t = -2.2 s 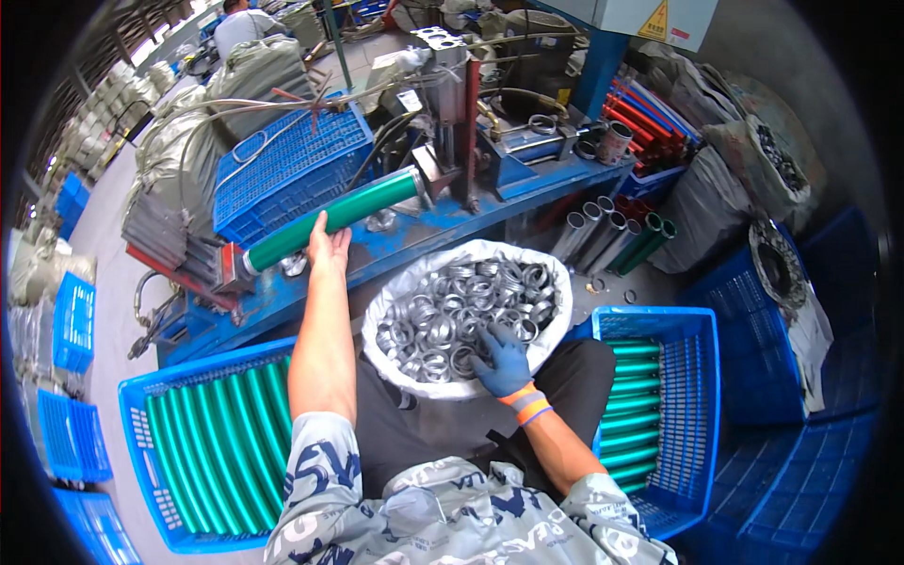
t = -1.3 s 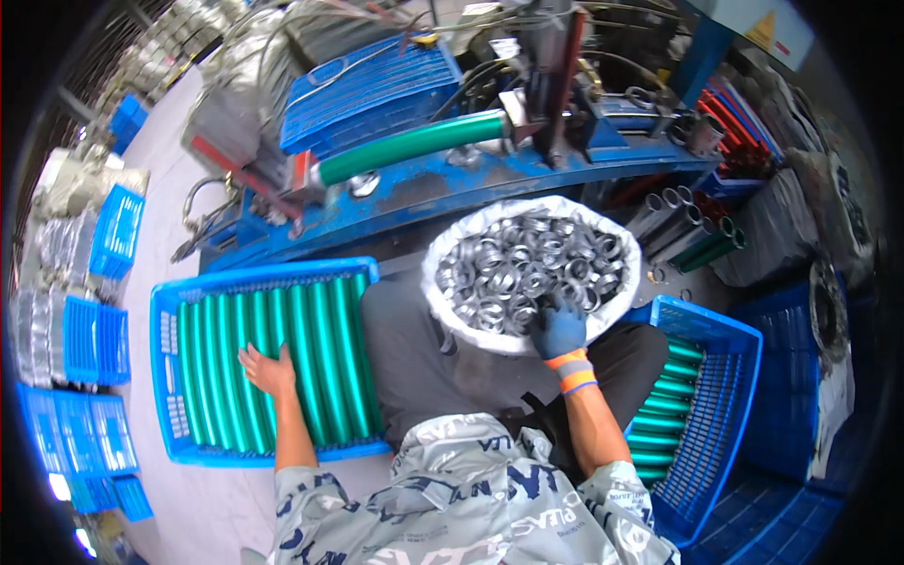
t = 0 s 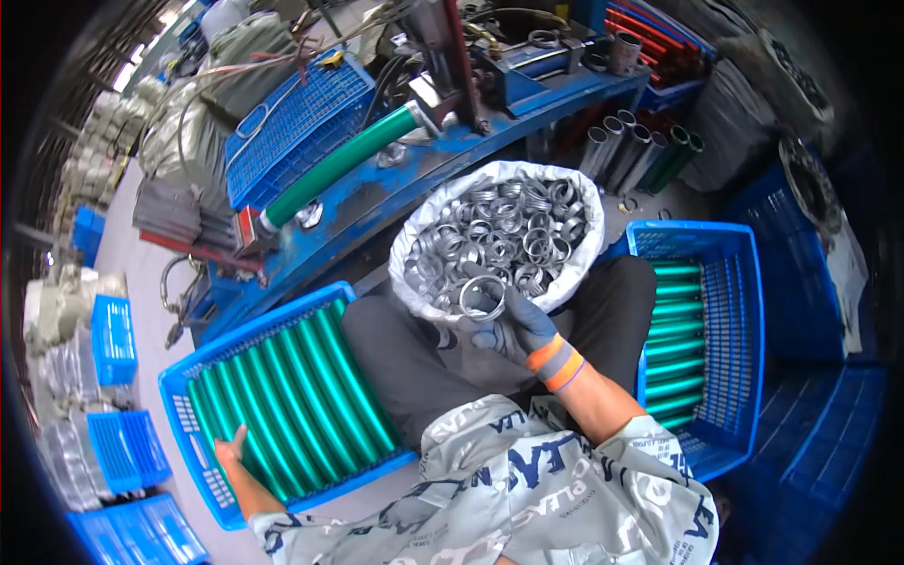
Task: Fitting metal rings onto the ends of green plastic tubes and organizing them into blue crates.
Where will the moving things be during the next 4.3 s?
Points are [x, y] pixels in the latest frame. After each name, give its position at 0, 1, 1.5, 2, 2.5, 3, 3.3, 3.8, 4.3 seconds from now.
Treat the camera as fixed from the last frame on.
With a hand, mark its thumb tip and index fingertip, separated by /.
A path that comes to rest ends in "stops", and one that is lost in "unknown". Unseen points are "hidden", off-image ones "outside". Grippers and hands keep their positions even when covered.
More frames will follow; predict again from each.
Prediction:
green tube with metal end rings: [340, 162] [340, 162] [340, 162] [340, 162] [340, 162] [340, 162] [340, 162] [340, 162] [324, 172]
green plastic tube: [216, 421] [385, 373] [378, 345] [353, 376] [368, 370] [368, 367] [359, 370] [341, 344] [308, 322]
silver metal ring: [482, 297] [474, 312] [422, 260] [235, 389] [268, 403] [256, 422] [248, 423] [271, 410] [243, 396]
silver metal ring: hidden hidden hidden [511, 279] [493, 300] [479, 307] [470, 311] [391, 280] [345, 244]
left hand: [252, 429]/[226, 440] [376, 399]/[373, 358] [384, 381]/[363, 345] [308, 378]/[328, 357] [314, 385]/[332, 363] [325, 385]/[339, 361] [323, 386]/[334, 363] [302, 371]/[322, 348] [279, 348]/[298, 328]
right hand: [521, 286]/[473, 272] [491, 336]/[475, 283] [520, 269]/[502, 228] [522, 283]/[515, 275] [529, 292]/[489, 273] [483, 337]/[477, 269] [476, 346]/[465, 277] [446, 241]/[432, 200] [377, 147]/[361, 114]

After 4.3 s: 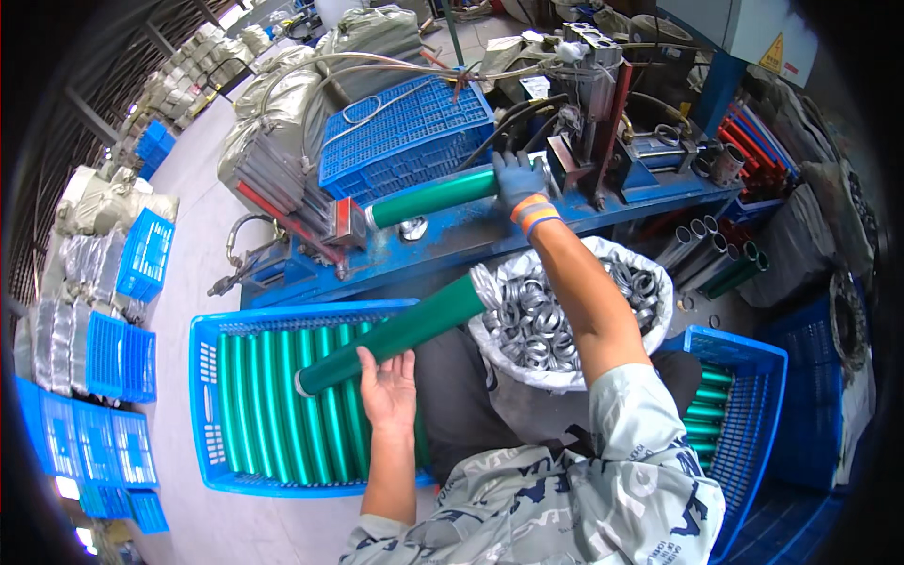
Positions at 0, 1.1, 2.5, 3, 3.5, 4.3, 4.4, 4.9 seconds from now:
green tube with metal end rings: [441, 194] [799, 368] [668, 516] hidden hidden hidden hidden hidden
green plastic tube: [395, 335] [451, 193] stops
green plastic tube: hidden hidden hidden hidden [262, 411] [473, 397] stops
silver metal ring: [301, 383] [359, 221] hidden [368, 221] stops
silver metal ring: [484, 287] [546, 174] hidden [545, 172] stops
silver metal ring: hidden hidden hidden hidden hidden [587, 365] [585, 372] [568, 371]
left hand: [360, 351]/[381, 336] [441, 184]/[452, 194] [380, 398]/[343, 389] [320, 399]/[290, 391] [284, 411]/[257, 413] [459, 417]/[469, 376] stops
right hand: [500, 190]/[496, 153] [749, 421]/[753, 409] [668, 473]/[669, 476] [612, 333]/[620, 319] [597, 334]/[605, 323] [614, 382]/[585, 332] [599, 394]/[585, 336] [576, 401]/[575, 339]

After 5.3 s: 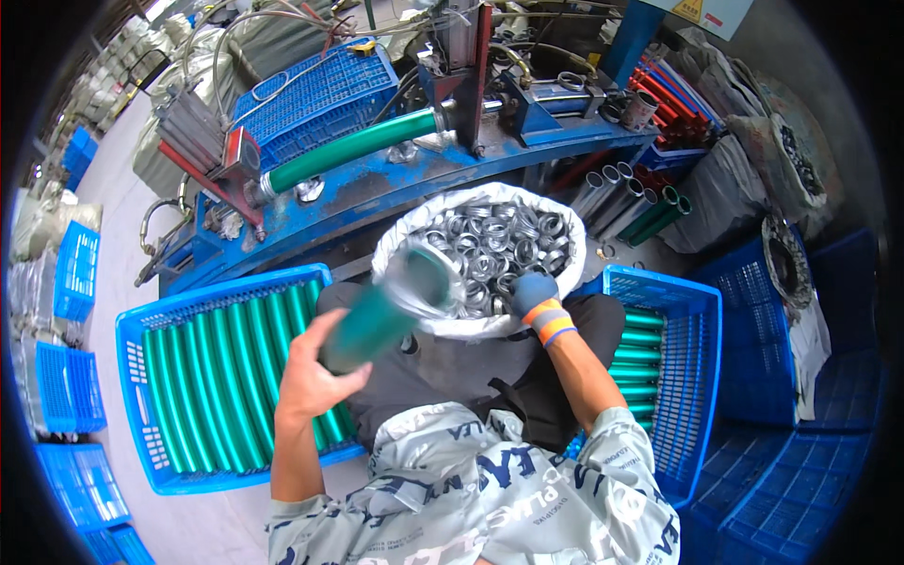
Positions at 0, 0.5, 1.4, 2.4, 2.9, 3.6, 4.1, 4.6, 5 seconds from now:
green plastic tube: [352, 147] [352, 147] [352, 147] [706, 202] [740, 350] [612, 481] [602, 473] hidden hidden
green plastic tube: [364, 331] [353, 329] [308, 314] [336, 146] [343, 148] stops
silver metal ring: [266, 185] [266, 185] [266, 185] [591, 303] [644, 383] [554, 483] hidden hidden hidden
silver metal ring: [439, 120] [439, 120] [439, 120] [773, 83] [820, 303] [663, 477] hidden hidden hidden
silver metal ring: [422, 280] [237, 355] [217, 360] [245, 182] [256, 184] hidden hidden [260, 188] [260, 188]
silver metal ring: hidden [485, 293] [390, 257] [426, 111] [431, 115] hidden hidden [430, 121] [430, 121]
left hand: [363, 368]/[347, 321] [299, 338]/[323, 318] [267, 336]/[291, 317] [330, 140]/[333, 146] [331, 141]/[345, 153] [297, 204]/[296, 209] [297, 349]/[272, 333] [232, 383]/[205, 377] [222, 390]/[194, 395]
right hand: [509, 296]/[514, 291] [506, 307]/[483, 281] [405, 197]/[405, 173] [648, 296]/[651, 254] [686, 375]/[703, 363] [590, 480]/[590, 484] [575, 467]/[574, 467] [539, 269]/[547, 255] [511, 280]/[516, 280]

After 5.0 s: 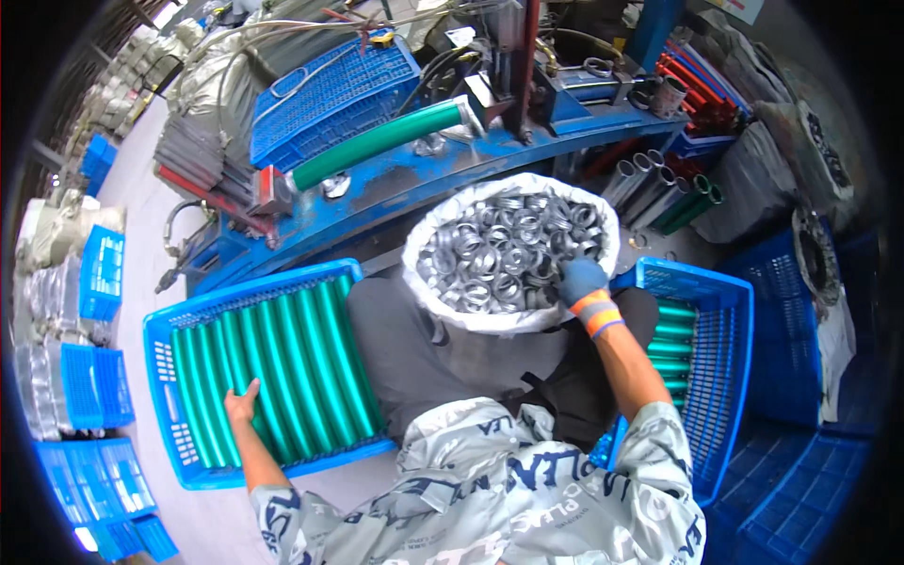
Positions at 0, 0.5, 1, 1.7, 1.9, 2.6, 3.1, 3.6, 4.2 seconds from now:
green plastic tube: [240, 384] [396, 339] [392, 351] [403, 332] [318, 322] [387, 332] [372, 342] [358, 329] [322, 292]
silver metal ring: hidden [520, 289] [511, 304] [450, 266] [197, 236] [272, 371] [245, 381] [243, 370] [233, 343]
silver metal ring: hidden hidden hidden hidden hidden [525, 287] [504, 298] [480, 281] [409, 237]
left hand: [260, 379]/[232, 384] [372, 366]/[369, 324] [381, 373]/[383, 333] [406, 389]/[395, 345] [350, 354]/[352, 303] [336, 345]/[361, 321] [335, 350]/[354, 327] [330, 337]/[348, 316] [295, 315]/[316, 298]
right hand: [555, 274]/[560, 274] [537, 299]/[521, 270] [520, 330]/[517, 277] [539, 276]/[540, 254] [550, 272]/[546, 263] [546, 294]/[525, 267] [508, 335]/[508, 261] [483, 310]/[477, 251] [417, 131]/[406, 100]

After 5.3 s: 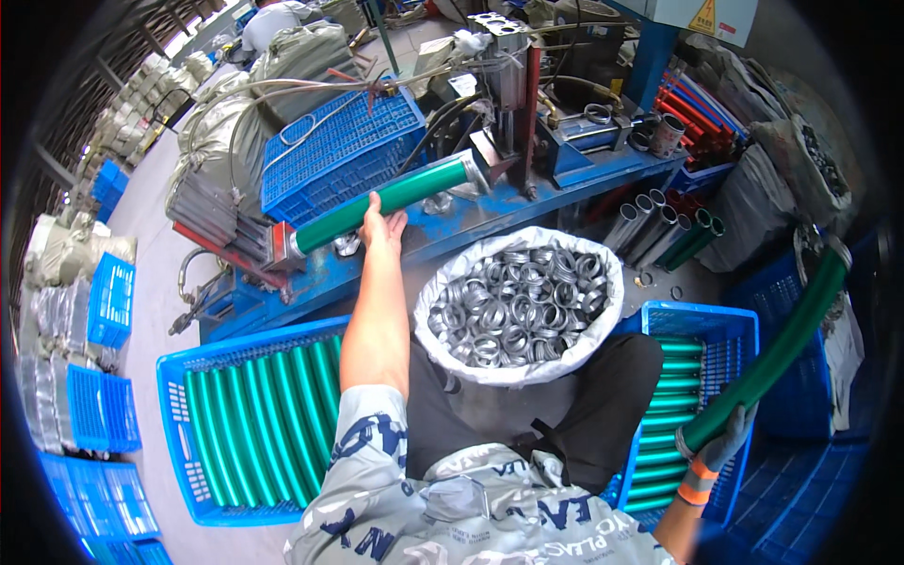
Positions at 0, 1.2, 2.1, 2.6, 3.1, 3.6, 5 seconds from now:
green plastic tube: [774, 360] [687, 379] [696, 352] hidden hidden hidden hidden
green plastic tube: hidden hidden hidden hidden [302, 426] [370, 387] [421, 402]
silver metal ring: [684, 442] [638, 386] hidden hidden hidden hidden hidden
silver metal ring: [838, 251] [734, 371] hidden hidden hidden hidden hidden
silver metal ring: hidden hidden hidden hidden hidden [517, 335] [507, 360]
silver metal ring: hidden hidden hidden hidden hidden [554, 348] [555, 386]
left hand: [373, 193]/[384, 202] [328, 274]/[323, 269] [328, 396]/[304, 389] [313, 403]/[274, 403] [325, 409]/[287, 408] [377, 408]/[357, 370] [419, 419]/[418, 381]
right hand: [741, 407]/[752, 384] [667, 374]/[659, 387] [674, 331]/[676, 338] [546, 298]/[559, 258] [572, 297]/[580, 275] [542, 335]/[521, 323] [529, 365]/[520, 337]

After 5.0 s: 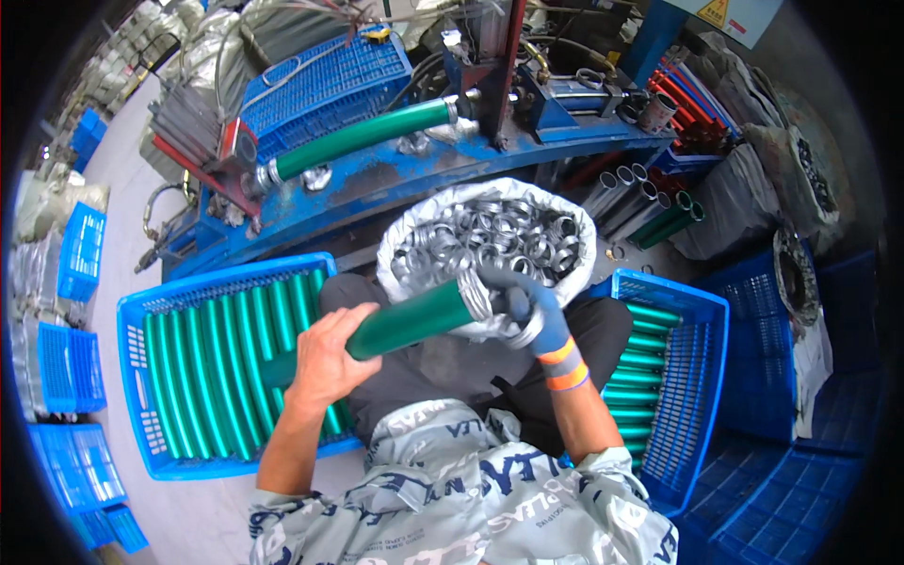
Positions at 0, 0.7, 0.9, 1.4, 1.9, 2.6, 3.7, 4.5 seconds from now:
green plastic tube: [379, 332] [301, 324] [327, 320] [333, 317] [335, 318] [336, 320] [344, 321] [374, 318]
silver metal ring: [475, 295] [146, 282] [189, 312] [194, 323] [204, 326] [210, 331] [207, 333] [259, 278]
silver metal ring: [524, 329] [502, 290] [498, 301] [517, 283] [507, 300] [505, 299] [478, 303] [508, 352]
left hand: [375, 351]/[378, 308] [248, 317]/[269, 288] [254, 319]/[283, 298] [260, 319]/[287, 298] [263, 322]/[287, 301] [264, 326]/[291, 304] [285, 325]/[310, 304] [212, 292]/[245, 240]
right hand: [498, 302]/[490, 273] [502, 312]/[501, 276] [497, 329]/[501, 282] [551, 289]/[512, 265] [504, 330]/[525, 281] [496, 318]/[519, 283] [471, 330]/[477, 275] [525, 327]/[503, 315]

